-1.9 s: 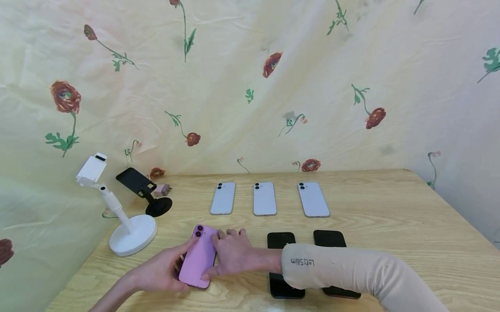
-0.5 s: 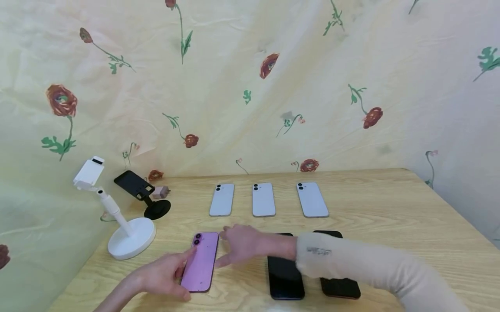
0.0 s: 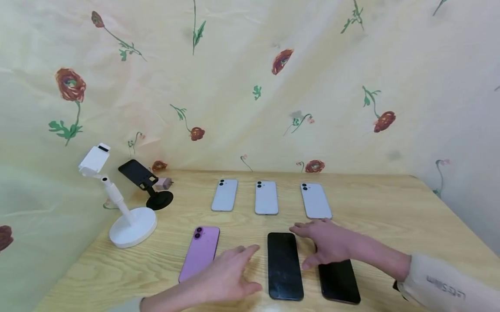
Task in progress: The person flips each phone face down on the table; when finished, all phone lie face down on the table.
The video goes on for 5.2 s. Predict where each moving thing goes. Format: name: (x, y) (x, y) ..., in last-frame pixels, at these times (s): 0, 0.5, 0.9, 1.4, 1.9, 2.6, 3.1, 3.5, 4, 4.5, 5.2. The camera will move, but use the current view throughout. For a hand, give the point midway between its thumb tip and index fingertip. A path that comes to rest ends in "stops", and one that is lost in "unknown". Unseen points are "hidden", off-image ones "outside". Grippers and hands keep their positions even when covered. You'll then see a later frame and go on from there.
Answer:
blue phone: (284, 265) (284, 265) (286, 266) (285, 266) (285, 265) (284, 264) (282, 262) (280, 260) (276, 258) (271, 257) (266, 259)
left hand: (269, 267) (294, 271) (295, 276) (293, 278) (293, 276) (292, 275) (289, 272) (287, 265) (283, 261) (280, 260) (275, 260)
right hand: (302, 249) (302, 259) (302, 260) (302, 260) (302, 260) (301, 256) (299, 251) (293, 248) (286, 244) (278, 241) (272, 242)

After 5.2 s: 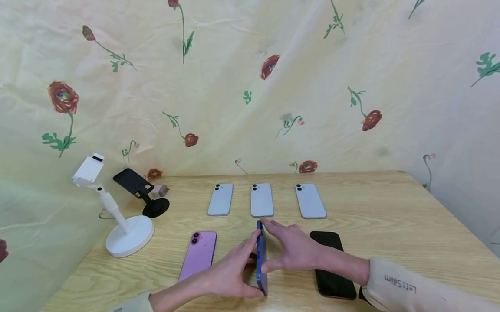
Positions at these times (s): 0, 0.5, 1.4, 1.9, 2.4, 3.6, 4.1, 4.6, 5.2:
left hand: (271, 259) (265, 258) (265, 261) (265, 265) (264, 268) (272, 265) (323, 271) (345, 273) (346, 277)
right hand: (267, 241) (266, 252) (267, 256) (268, 258) (268, 259) (294, 240) (352, 251) (354, 262) (352, 263)

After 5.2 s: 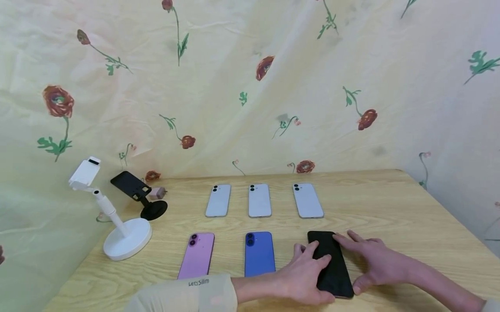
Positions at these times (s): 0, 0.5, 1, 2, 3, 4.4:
pink phone: (330, 263) (330, 262) (330, 260) (323, 255) (314, 254) (313, 257)
left hand: (343, 275) (343, 275) (342, 273) (334, 257) (327, 260) (320, 261)
right hand: (349, 261) (350, 260) (349, 255) (336, 246) (325, 245) (323, 257)

